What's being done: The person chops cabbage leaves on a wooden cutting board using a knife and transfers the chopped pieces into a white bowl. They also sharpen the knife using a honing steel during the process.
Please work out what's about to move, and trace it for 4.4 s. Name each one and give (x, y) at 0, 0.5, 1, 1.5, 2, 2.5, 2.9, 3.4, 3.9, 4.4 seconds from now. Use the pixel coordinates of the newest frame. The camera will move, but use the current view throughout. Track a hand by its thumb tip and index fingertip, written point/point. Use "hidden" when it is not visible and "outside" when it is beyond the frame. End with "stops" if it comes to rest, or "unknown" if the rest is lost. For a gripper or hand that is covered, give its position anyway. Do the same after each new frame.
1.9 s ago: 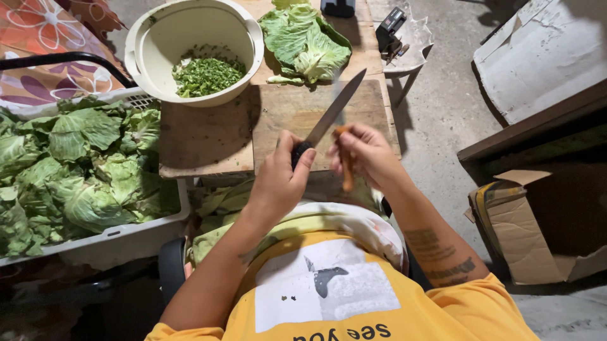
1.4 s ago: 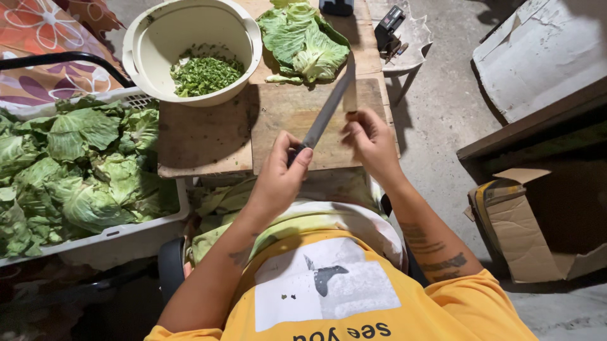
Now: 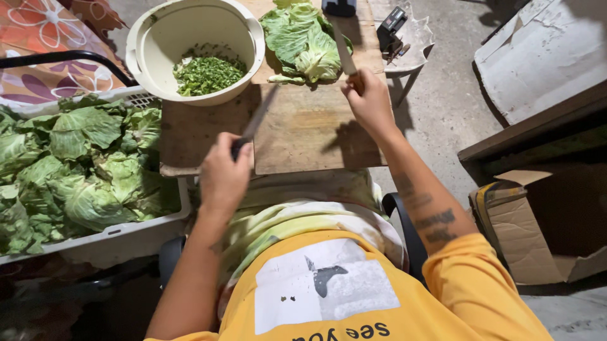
black-handled knife: (251, 128) (219, 134) (220, 139) (222, 144) stops
orange-handled paring knife: (352, 73) (322, 57) (354, 30) (321, 127) (328, 148) (322, 142) (317, 138) (305, 125) (336, 123) (347, 128)
cabbage leaf: (319, 57) (315, 56) (318, 50) (293, 151) (288, 153) (287, 147) (286, 146) (284, 147) (288, 146) (258, 140)
left hand: (249, 145)/(238, 142) (219, 150)/(197, 138) (253, 128)/(241, 112) (303, 118)/(299, 116) (296, 127)/(288, 119) (300, 129)/(285, 126) (301, 127)/(285, 120) (297, 128)/(283, 122) (300, 126)/(287, 102) (309, 122)/(310, 121)
right hand: (347, 87)/(351, 81) (331, 71)/(323, 54) (339, 47)/(338, 31) (321, 139)/(316, 132) (338, 163)/(330, 143) (338, 164)/(325, 141) (336, 162)/(322, 136) (323, 147)/(310, 125) (344, 136)/(337, 114) (349, 139)/(347, 121)

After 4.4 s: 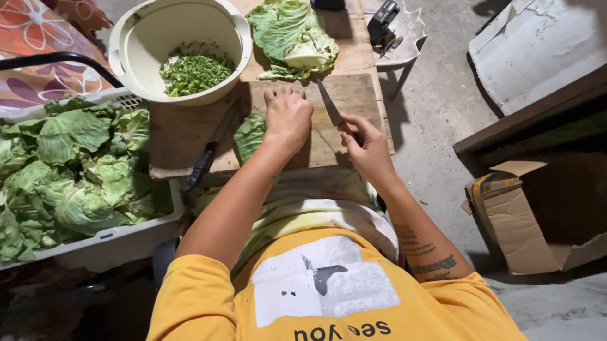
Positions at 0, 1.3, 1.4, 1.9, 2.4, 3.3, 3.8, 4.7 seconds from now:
orange-handled paring knife: (340, 123) (340, 132) (338, 133) (317, 111) (305, 113) (297, 100) (289, 99) (293, 121)
cabbage leaf: (250, 136) (271, 150) (271, 150) (284, 120) (291, 129) stops
left hand: (301, 117)/(303, 116) (286, 137)/(287, 105) (286, 133)/(283, 113) (274, 92)/(270, 90) (282, 102)/(277, 98) (280, 108)/(280, 107) (281, 103)/(280, 104) (286, 120)/(275, 104)
right hand: (343, 134)/(340, 115) (346, 146)/(341, 124) (346, 148)/(341, 124) (327, 131)/(323, 110) (313, 130)/(307, 108) (307, 122)/(300, 107) (304, 124)/(298, 109) (302, 135)/(295, 118)

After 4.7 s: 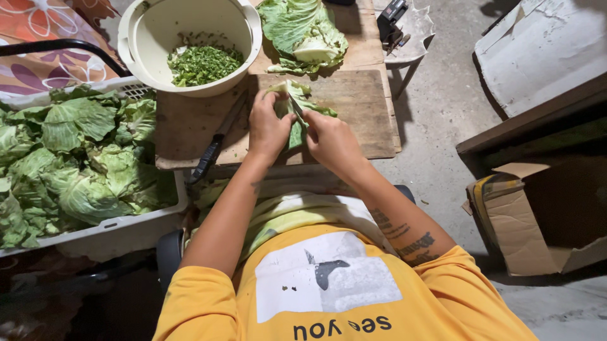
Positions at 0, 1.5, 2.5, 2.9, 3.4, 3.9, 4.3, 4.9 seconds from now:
orange-handled paring knife: (302, 117) (346, 134) (290, 105) (293, 107) (308, 115) (330, 135) (360, 157) (356, 77)
cabbage leaf: (296, 125) (295, 127) (291, 135) (294, 133) (299, 131) (301, 130) (297, 128) (237, 144)
cut half of cabbage leaf: (320, 109) (320, 109) (320, 109) (320, 109) (320, 109) (320, 109) (320, 109) (329, 91)
left hand: (294, 115)/(283, 98) (298, 121)/(282, 104) (293, 123)/(283, 108) (294, 125)/(282, 109) (297, 121)/(285, 106) (300, 120)/(286, 106) (297, 121)/(284, 104) (286, 107)/(299, 97)
right hand: (310, 131)/(303, 113) (351, 151)/(348, 132) (306, 126)/(297, 109) (315, 127)/(303, 118) (325, 129)/(314, 126) (348, 144)/(336, 143) (372, 168)/(361, 157) (354, 89)/(361, 73)

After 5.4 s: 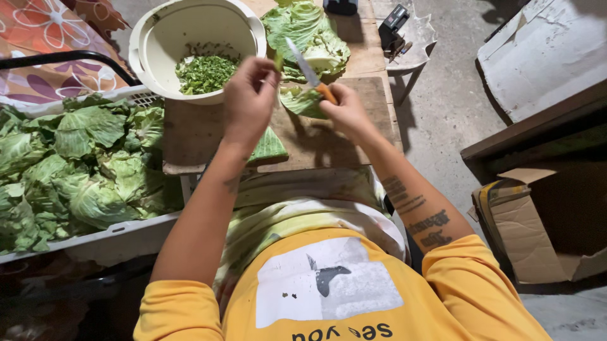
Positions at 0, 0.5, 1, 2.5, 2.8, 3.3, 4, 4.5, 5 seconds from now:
orange-handled paring knife: (317, 84) (275, 108) (313, 130) (312, 128) (313, 130) (316, 129) (319, 127) stops
cut half of cabbage leaf: (303, 102) (256, 129) (234, 139) stops
pale cabbage stem strip: (279, 64) (242, 48) (284, 80) (299, 99) (299, 99) (302, 100) (309, 105) stops
left hand: (277, 77)/(278, 76) (248, 56)/(246, 44) (288, 82)/(282, 73) (300, 94)/(295, 90) (302, 94)/(294, 90) (305, 97)/(298, 93) (307, 99)/(301, 101) (295, 91)/(295, 91) (304, 96)/(302, 98)
right hand: (323, 104)/(321, 98) (277, 120)/(277, 114) (320, 140)/(307, 118) (316, 147)/(314, 120) (316, 145)/(315, 120) (317, 140)/(315, 118) (321, 137)/(319, 112) stops

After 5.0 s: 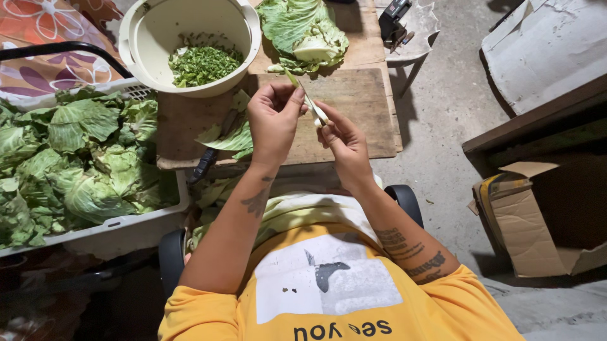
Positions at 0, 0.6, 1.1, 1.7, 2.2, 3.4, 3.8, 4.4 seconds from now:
orange-handled paring knife: (320, 118) (321, 122) (318, 124) (322, 122) (320, 122) (327, 107) (348, 115) (363, 117)
pale cabbage stem strip: (308, 99) (312, 102) (313, 104) (314, 103) (314, 106) (316, 120) (327, 106) (332, 113)
pale cabbage stem strip: hidden hidden (314, 125) (318, 123) (309, 125) hidden (266, 116) (266, 116)
left hand: (301, 89)/(300, 90) (307, 94)/(305, 97) (303, 89)/(306, 92) (305, 93)/(309, 97) (302, 97)/(306, 100) (288, 102)/(284, 97) (311, 122)/(315, 111) (308, 126)/(325, 115)
right hand: (322, 130)/(317, 104) (321, 126)/(320, 108) (321, 127)/(316, 103) (323, 123)/(320, 103) (322, 126)/(318, 103) (335, 124)/(327, 101) (355, 129)/(357, 110) (369, 130)/(369, 114)

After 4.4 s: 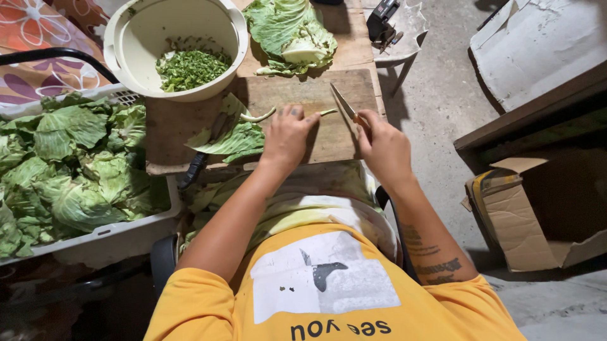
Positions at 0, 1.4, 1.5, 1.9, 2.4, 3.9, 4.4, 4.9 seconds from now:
orange-handled paring knife: (355, 117) (334, 116) (334, 116) (333, 116) (332, 118) (325, 117) stops
right hand: (360, 129)/(361, 113) (340, 134)/(337, 115) (340, 134)/(337, 115) (339, 135)/(336, 116) (339, 137)/(335, 118) (331, 136)/(328, 118) stops

